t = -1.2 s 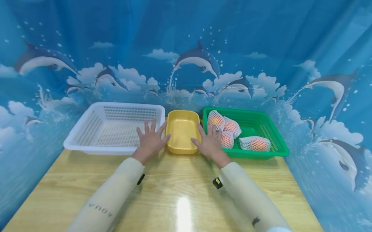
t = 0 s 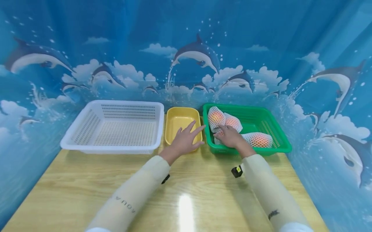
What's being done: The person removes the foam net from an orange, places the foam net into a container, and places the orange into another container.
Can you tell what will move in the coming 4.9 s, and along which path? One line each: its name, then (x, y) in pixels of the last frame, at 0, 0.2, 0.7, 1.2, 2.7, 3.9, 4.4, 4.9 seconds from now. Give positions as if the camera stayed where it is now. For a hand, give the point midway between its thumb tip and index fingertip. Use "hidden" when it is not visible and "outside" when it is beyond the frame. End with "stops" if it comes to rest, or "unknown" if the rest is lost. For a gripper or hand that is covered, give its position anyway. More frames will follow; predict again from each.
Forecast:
orange: (221, 135) (221, 135) (222, 135) (222, 135) (223, 134) (221, 129) (209, 130) (199, 134)
white foam net: (220, 137) (220, 137) (220, 136) (219, 136) (222, 135) (220, 129) (208, 131) (198, 133)
left hand: (204, 134) (209, 136) (215, 139) (214, 145) (215, 145) (203, 126) (197, 121) (194, 125)
right hand: (217, 129) (219, 130) (224, 131) (222, 132) (222, 130) (219, 126) (206, 127) (198, 132)

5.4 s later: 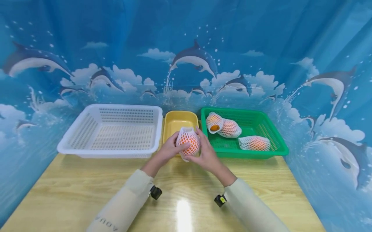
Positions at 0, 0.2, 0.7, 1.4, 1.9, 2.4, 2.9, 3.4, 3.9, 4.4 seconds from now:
orange: (189, 144) (186, 149) (183, 160) (181, 166) (182, 168) stops
white foam net: (188, 143) (186, 149) (183, 161) (181, 166) (182, 168) stops
left hand: (188, 138) (186, 144) (183, 157) (182, 162) (183, 165) stops
right hand: (190, 141) (189, 144) (184, 156) (179, 166) (181, 165) (180, 166) (180, 168) (182, 167) (183, 164) (183, 163)

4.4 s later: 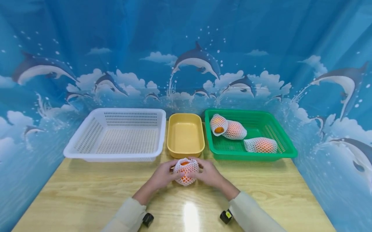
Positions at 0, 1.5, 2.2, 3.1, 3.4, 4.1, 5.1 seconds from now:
right hand: (187, 166) (186, 168) (185, 171) (187, 175) (187, 175) (186, 172) (186, 168)

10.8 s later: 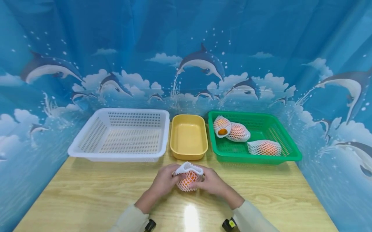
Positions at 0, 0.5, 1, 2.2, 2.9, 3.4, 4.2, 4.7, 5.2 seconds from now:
white foam net: (189, 176) (188, 175) (190, 171) (188, 170) (190, 168) (189, 170) (192, 166) stops
right hand: (187, 177) (188, 177) (193, 173) (190, 176) (193, 172) (189, 176) (194, 171) stops

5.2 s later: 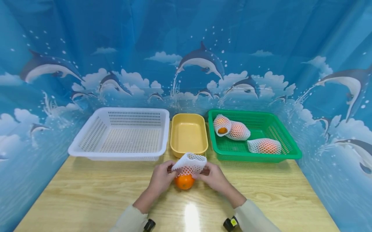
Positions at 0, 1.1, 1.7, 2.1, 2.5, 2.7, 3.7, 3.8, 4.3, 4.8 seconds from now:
white foam net: (189, 164) (195, 150) (194, 141) (189, 137) (187, 135) (186, 133) (184, 137) stops
left hand: (179, 170) (185, 174) (189, 178) stops
right hand: (193, 171) (198, 160) (197, 155) (193, 148) (191, 144) (191, 142) (190, 137) (190, 137) (189, 142) (188, 140)

